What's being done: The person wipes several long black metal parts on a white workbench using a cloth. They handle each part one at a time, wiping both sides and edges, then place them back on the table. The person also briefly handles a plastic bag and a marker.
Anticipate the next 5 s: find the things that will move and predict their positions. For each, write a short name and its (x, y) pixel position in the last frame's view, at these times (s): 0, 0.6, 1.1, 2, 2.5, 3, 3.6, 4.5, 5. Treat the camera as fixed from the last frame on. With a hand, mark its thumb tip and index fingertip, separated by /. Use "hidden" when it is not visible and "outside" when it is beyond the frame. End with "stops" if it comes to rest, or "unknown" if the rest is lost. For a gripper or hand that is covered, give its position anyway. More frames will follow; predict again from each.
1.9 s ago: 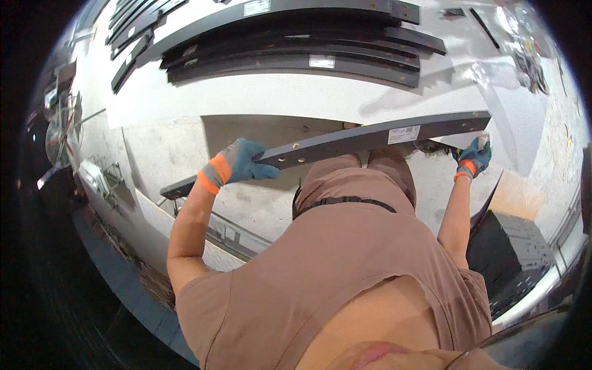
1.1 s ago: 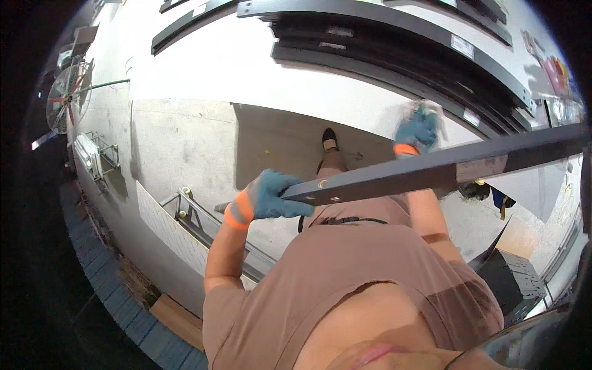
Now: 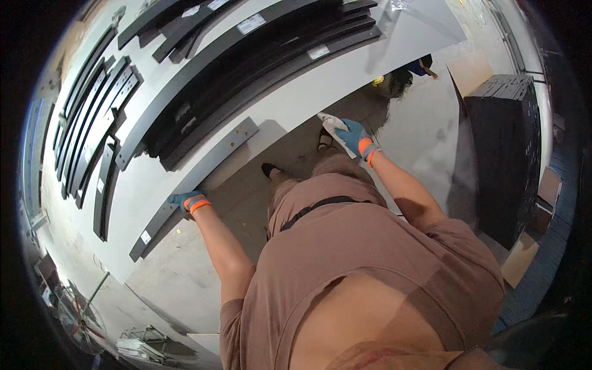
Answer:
off-white wiping cloth: (333, 125) (377, 100) (393, 92) (433, 31) (437, 33) (439, 29) (434, 31) (470, 10) (443, 24)
short straight black bar: (192, 180) (209, 163) stops
long curved black bar: (208, 54) (208, 54) (223, 55) (393, 61) (404, 55) (421, 48) (421, 44) outside (396, 25)
left hand: (170, 197)/(177, 185) (186, 152)/(160, 159) (194, 88)/(184, 81) (398, 70)/(382, 49) (407, 64)/(392, 45) (425, 51)/(420, 59) (425, 45)/(422, 54) outside (449, 36)/(442, 29)
right hand: (334, 130)/(334, 123) (378, 104)/(375, 101) (396, 95)/(393, 91) (438, 38)/(437, 32) (444, 38)/(442, 31) (445, 36)/(443, 26) (444, 30)/(442, 23) (467, 22)/(474, 10) (446, 31)/(446, 19)

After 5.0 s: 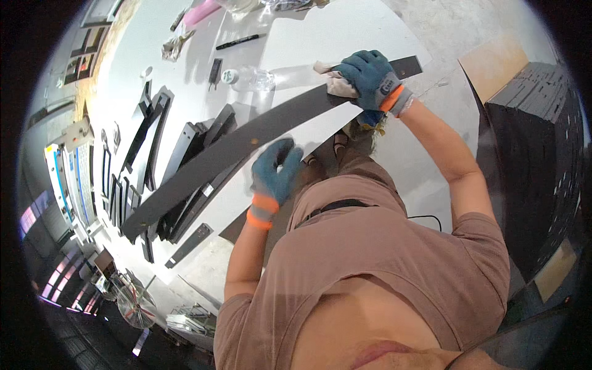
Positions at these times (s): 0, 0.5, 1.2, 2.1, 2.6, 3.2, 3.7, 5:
off-white wiping cloth: (337, 81) (343, 84) (328, 101) (439, 21) (357, 48) (411, 21) (429, 41) (361, 86)
long curved black bar: (254, 137) (297, 149) (313, 141) (314, 144) (299, 149) (301, 152) (233, 165) (198, 223)
left hand: (295, 152)/(289, 139) (285, 177)/(273, 159) (302, 167)/(290, 146) (303, 170)/(298, 143) (299, 165)/(299, 161) (298, 170)/(296, 170) (252, 215)/(246, 211) (193, 229)/(202, 232)
right hand: (348, 89)/(339, 71) (366, 90)/(344, 73) (341, 98)/(335, 87) (433, 27)/(437, 25) (372, 55)/(367, 45) (410, 27)/(412, 24) (424, 40)/(426, 37) (356, 92)/(362, 84)

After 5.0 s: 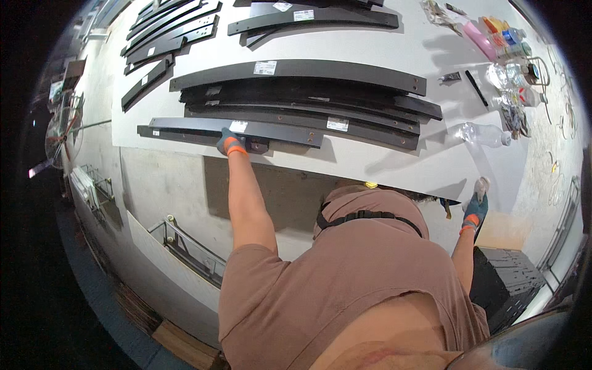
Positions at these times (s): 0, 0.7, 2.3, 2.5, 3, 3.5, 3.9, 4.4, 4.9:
off-white wiping cloth: (481, 188) (474, 194) (496, 172) (525, 185) (519, 184) (516, 186) (523, 172) (574, 196) (483, 169)
long curved black bar: (296, 68) (301, 72) (444, 188) (449, 188) (444, 190) (454, 192) (501, 181) (578, 145) (484, 176)
left hand: (222, 128)/(223, 140) (244, 82)/(246, 66) (432, 186)/(424, 191) (434, 189)/(426, 195) (430, 192)/(422, 195) (442, 195)/(435, 197) (506, 202)/(496, 197) unknown
right hand: (478, 188)/(481, 186) (470, 197)/(474, 193) (495, 184)/(501, 178) (518, 188)/(524, 181) (514, 185)/(518, 181) (514, 186)/(515, 182) (519, 192)/(518, 185) (568, 196)/(574, 193) (481, 179)/(487, 171)

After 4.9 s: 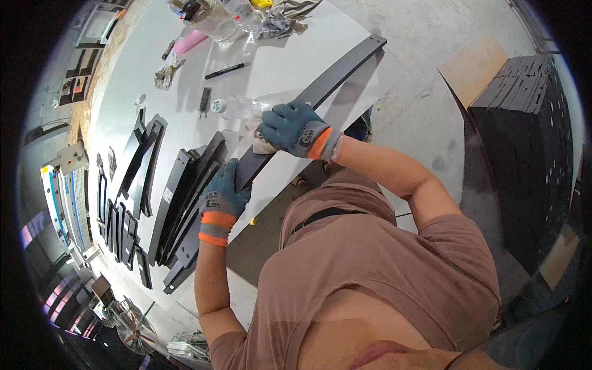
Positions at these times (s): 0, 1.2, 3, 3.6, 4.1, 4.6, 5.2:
off-white wiping cloth: (259, 137) (293, 104) (356, 79) (292, 148) (253, 183) (233, 207) (223, 211)
long curved black bar: (273, 134) (291, 150) (250, 204) (211, 242) (195, 247) (190, 254) (190, 255)
left hand: (247, 183)/(233, 158) (276, 198)/(278, 195) (250, 227)/(234, 220) (213, 258)/(198, 252) (193, 263)/(183, 256) (191, 264)/(185, 251) (192, 263)/(188, 252)
right hand: (274, 140)/(265, 130) (307, 110)/(298, 100) (371, 70)/(354, 63) (286, 135)/(281, 133) (244, 175)/(249, 173) (223, 207)/(233, 198) (217, 212)/(220, 205)

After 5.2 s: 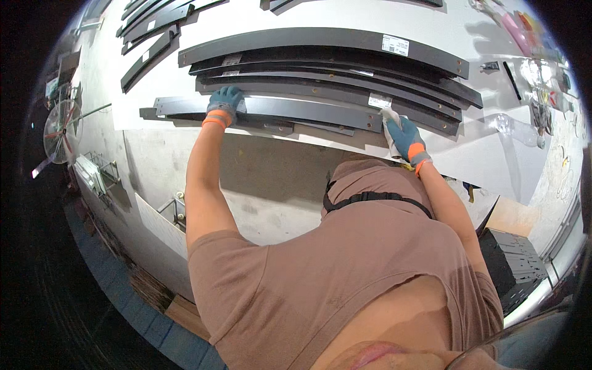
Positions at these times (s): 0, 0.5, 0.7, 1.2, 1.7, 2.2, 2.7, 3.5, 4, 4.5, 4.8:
off-white wiping cloth: (390, 125) (395, 125) (389, 116) (380, 82) (374, 92) (378, 94) (435, 125) (487, 160) (541, 181) (547, 188) (499, 174)
long curved black bar: (268, 107) (273, 102) (273, 102) (272, 78) (254, 90) (266, 90) stops
long curved black bar: (324, 37) (324, 37) (331, 37) (328, 15) (321, 15) (325, 15) (321, 29) (465, 149) (462, 153) (476, 171) (466, 168)
stack of curved black bars: (328, 76) (328, 76) (332, 77) (331, 52) (335, 39) stops
left hand: (231, 112)/(241, 95) (280, 75)/(279, 43) (282, 75)/(290, 36) (276, 46)/(292, 16) (305, 104)/(291, 79) (288, 38)/(280, 8) (277, 39)/(279, 21) (453, 166)/(457, 149) (455, 168)/(458, 145) (476, 180)/(472, 167) (472, 169)/(463, 169)
right hand: (389, 120)/(387, 113) (395, 122)/(392, 118) (390, 117)/(390, 115) (380, 80)/(385, 83) (370, 98)/(370, 89) (376, 103)/(375, 97) (438, 130)/(434, 125) (485, 172)/(489, 161) (535, 178)/(537, 177) (541, 191)/(543, 188) (498, 184)/(501, 176)

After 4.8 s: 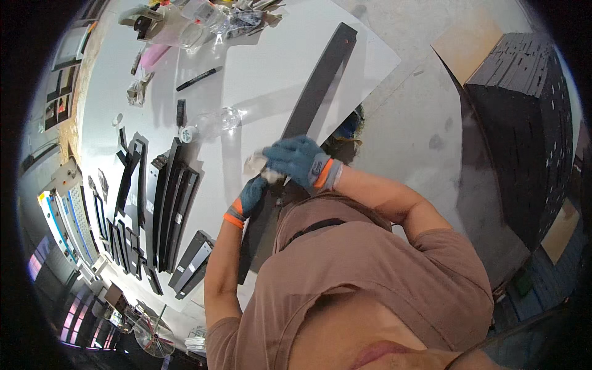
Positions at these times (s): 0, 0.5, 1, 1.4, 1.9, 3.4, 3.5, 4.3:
off-white wiping cloth: (259, 168) (334, 28) (307, 47) (318, 62) (300, 101) (253, 120) (238, 136) (240, 175)
long curved black bar: (278, 171) (275, 167) (272, 175) (278, 175) (279, 174) (229, 94) (198, 85) (237, 190)
left hand: (269, 175)/(277, 175) (273, 173)/(280, 177) (271, 174)/(278, 178) (276, 178)/(283, 181) (275, 178)/(281, 183) (193, 191)/(182, 168) (184, 208)/(165, 191) (231, 216)/(216, 209)
right hand: (281, 162)/(267, 160) (340, 44)/(336, 35) (318, 68)/(309, 58) (330, 76)/(323, 64) (316, 107)/(310, 90) (223, 171)/(227, 135) (213, 179)/(214, 143) (243, 184)/(232, 172)

